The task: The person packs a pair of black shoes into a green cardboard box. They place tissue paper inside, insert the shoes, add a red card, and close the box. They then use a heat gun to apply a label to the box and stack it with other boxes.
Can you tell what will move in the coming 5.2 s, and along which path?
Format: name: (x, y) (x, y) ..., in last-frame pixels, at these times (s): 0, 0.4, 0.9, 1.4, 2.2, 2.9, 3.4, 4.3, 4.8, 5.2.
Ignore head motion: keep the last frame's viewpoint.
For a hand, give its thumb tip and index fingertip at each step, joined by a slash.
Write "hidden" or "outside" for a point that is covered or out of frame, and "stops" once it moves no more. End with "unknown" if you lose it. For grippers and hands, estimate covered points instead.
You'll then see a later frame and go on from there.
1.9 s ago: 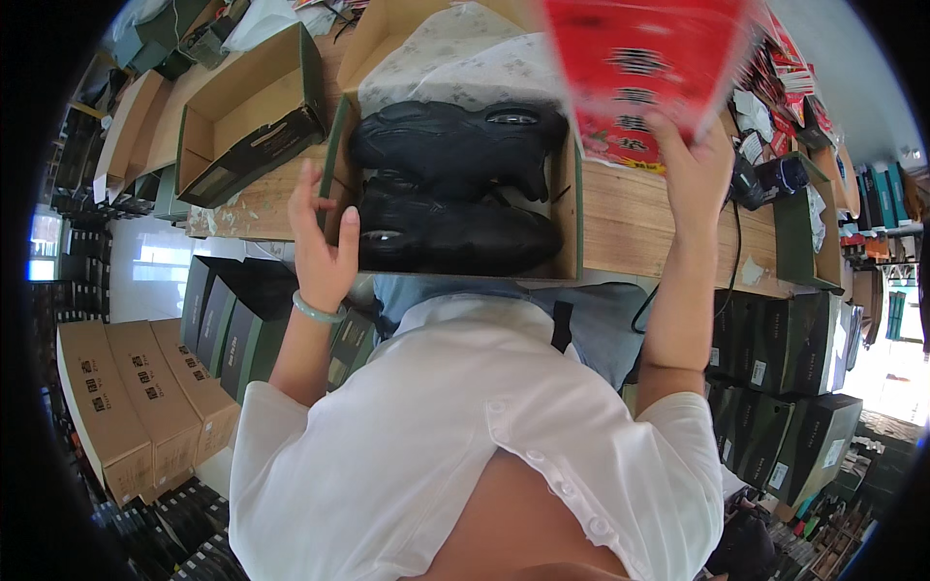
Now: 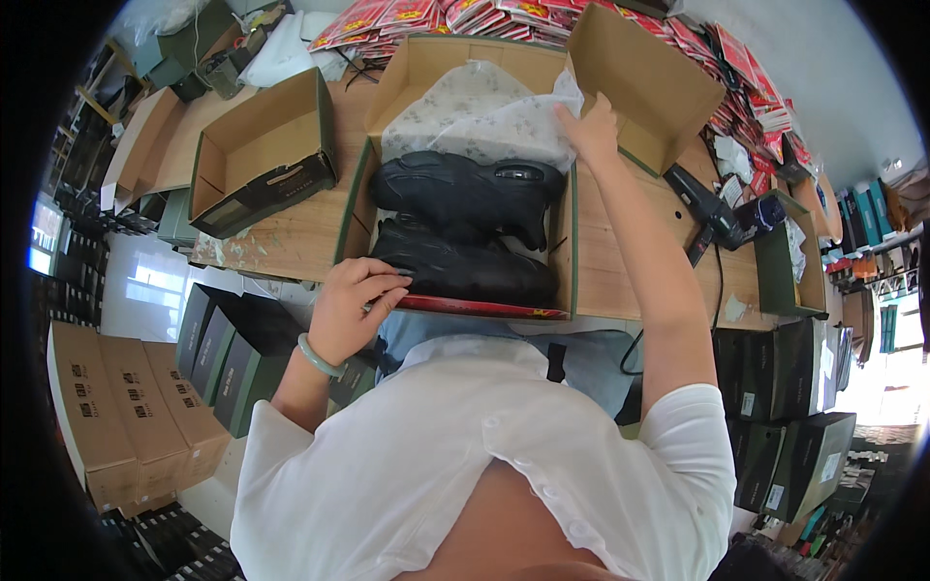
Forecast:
red printed packet: (472, 306) (450, 307) stops
green printed shoebox with hinged lid: (462, 218) (450, 238) stops
white patterned tissue paper: (480, 119) (472, 119) (475, 115) (430, 147) (468, 225) (447, 244) (443, 254) (448, 231) stops
left hand: (400, 297)/(403, 285) (370, 181)/(372, 158) (430, 109)/(412, 107) (353, 168)/(366, 151) (383, 264)/(382, 231) (329, 320)/(334, 306) (393, 350)/(412, 315) (386, 339)/(381, 307) (384, 341)/(381, 306) (387, 336)/(389, 308)
right hand: (561, 111)/(574, 100) (556, 132)/(566, 108) (532, 142)/(570, 115) (509, 149)/(539, 112) (532, 283)/(530, 259) (554, 328)/(539, 314) (492, 370)/(484, 316) (489, 351)/(510, 322) (502, 356)/(528, 327) (552, 230)/(563, 220)

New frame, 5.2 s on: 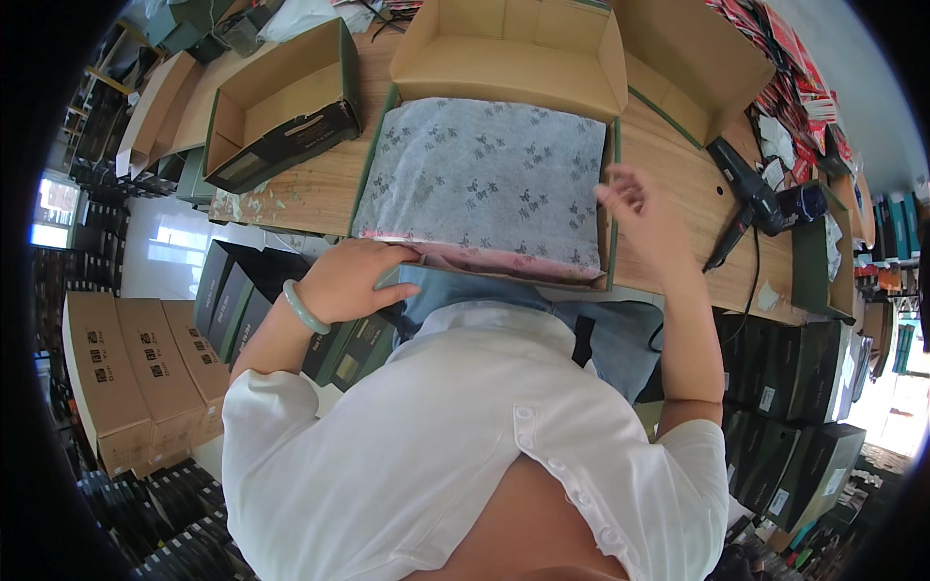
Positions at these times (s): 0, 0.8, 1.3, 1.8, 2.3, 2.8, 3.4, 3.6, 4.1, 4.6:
green printed shoebox with hinged lid: (487, 186) (487, 186) (487, 186) (487, 186) (487, 187) (489, 186) (487, 179) (486, 201) (494, 184) (500, 159)
left hand: (409, 291)/(414, 262) (423, 296)/(420, 265) (408, 288)/(410, 259) (404, 263)/(399, 251) (402, 265)/(395, 261) (410, 281)/(401, 265) (311, 209)/(321, 194) (315, 211)/(328, 188) (356, 218)/(375, 197) (383, 150)/(395, 120)
right hand: (598, 190)/(609, 182) (582, 159)/(589, 138) (598, 278)/(608, 273) (604, 129)/(618, 131) (593, 111)/(606, 125) (611, 80)/(626, 92) (637, 90)/(627, 74) (657, 146)/(630, 128) (586, 242)/(588, 203) (618, 212)/(610, 179)

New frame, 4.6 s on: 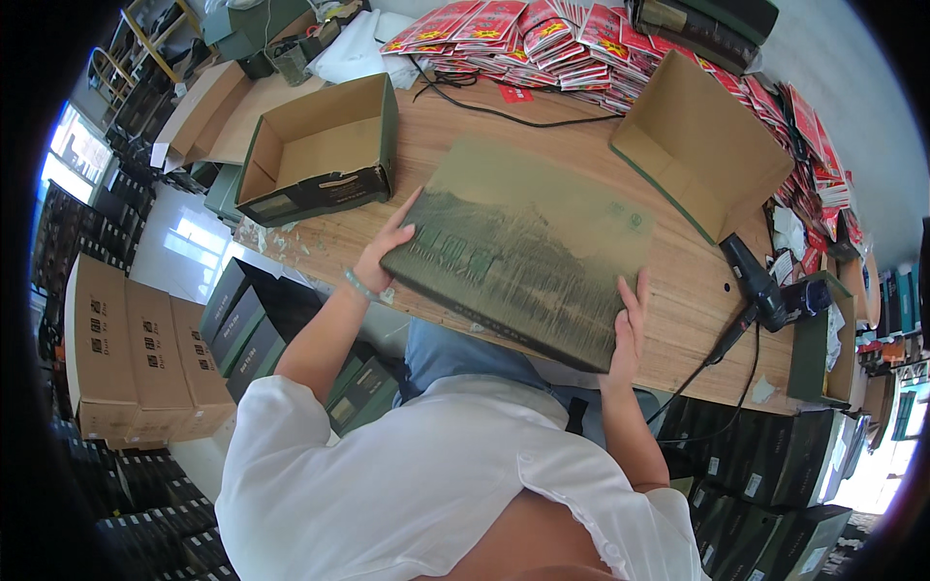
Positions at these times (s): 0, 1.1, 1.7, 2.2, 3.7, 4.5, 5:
green printed shoebox with hinged lid: (520, 254) (484, 180) (486, 175) (489, 170) (442, 139) stops
empty green box with barcode label: (317, 150) (254, 192) (619, 197) (626, 343) (570, 299) (663, 319) (617, 276)
left hand: (411, 226)/(425, 194) (166, 285)/(174, 281) (392, 211)/(433, 197) (558, 228)/(566, 183) outside (643, 399)/(665, 344) (554, 215)/(553, 196)
right hand: (624, 314)/(621, 281) (525, 272)/(521, 252) (745, 303)/(713, 250) (694, 417)/(693, 391) (640, 377)/(635, 355) (696, 408)/(704, 354) (732, 305)/(729, 312)

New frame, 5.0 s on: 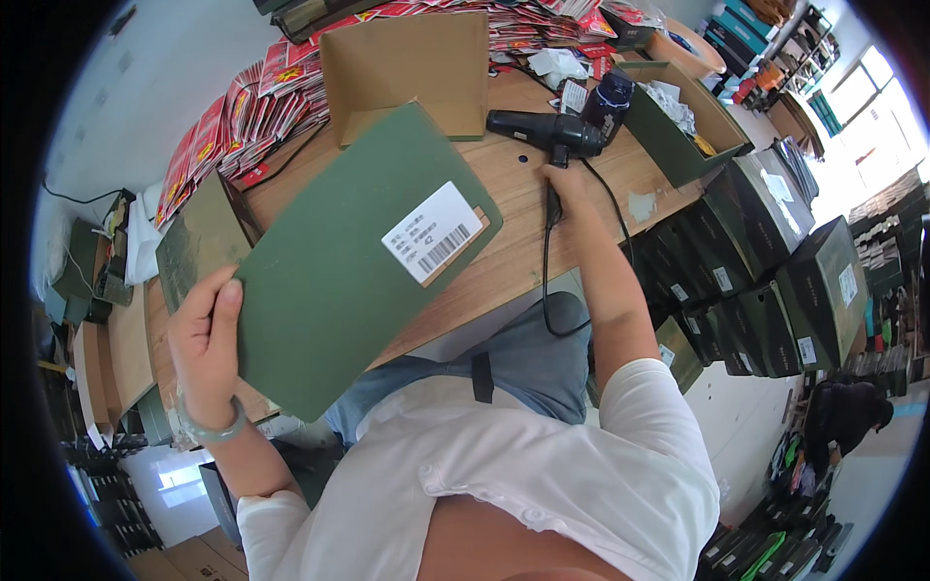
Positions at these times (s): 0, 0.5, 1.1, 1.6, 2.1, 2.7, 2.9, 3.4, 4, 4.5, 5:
empty green box with barcode label: (363, 259) (340, 231) (329, 246) (334, 250) (333, 254) (345, 267) (333, 257) (334, 250) stops
black hair dryer: (552, 134) (592, 228) (569, 292) (557, 291) (572, 287) (568, 297) (579, 293) (558, 302) (561, 312) (549, 306) (552, 312)
left hand: (230, 290)/(232, 273) (288, 258)/(285, 255) (273, 274)/(271, 269) (282, 278)/(279, 273) (281, 279)/(276, 272) (278, 280)/(272, 271) (276, 281)/(271, 274) (269, 278)/(264, 275) (261, 276)/(258, 273) (255, 277)/(253, 274) (252, 278)/(250, 273)
right hand: (541, 167)/(546, 173) (561, 313)/(576, 303) (571, 382)/(557, 349) (546, 375)/(553, 348) (547, 366)/(558, 337) (554, 379)/(558, 345) (555, 370)/(564, 338) (540, 374)/(549, 337) (539, 379)/(550, 342) (534, 383)/(547, 346) (531, 380)/(547, 342)

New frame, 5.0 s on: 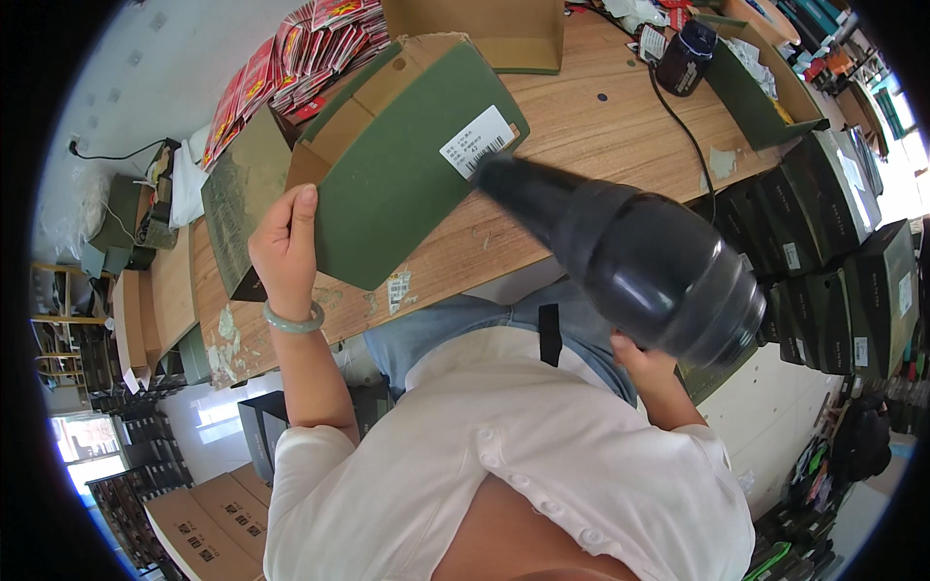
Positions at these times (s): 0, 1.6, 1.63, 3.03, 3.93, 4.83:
black hair dryer: (639, 259) (669, 240) (669, 240) (601, 273) (653, 244) (622, 276)

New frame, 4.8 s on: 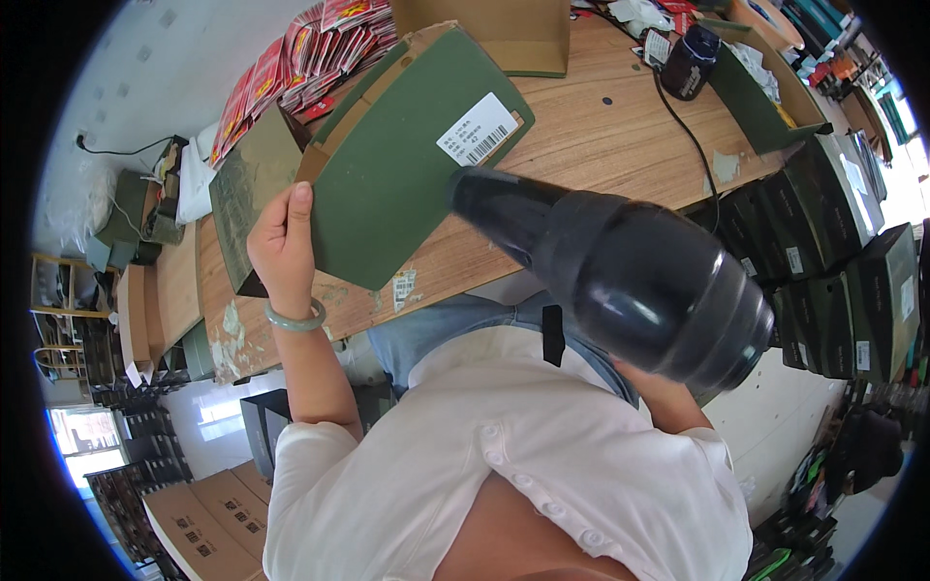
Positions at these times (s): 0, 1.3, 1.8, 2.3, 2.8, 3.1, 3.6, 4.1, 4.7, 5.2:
black hair dryer: (625, 276) (613, 289) (616, 274) (616, 269) (613, 276) (633, 272) (630, 286) (639, 285) (645, 268) (630, 266)

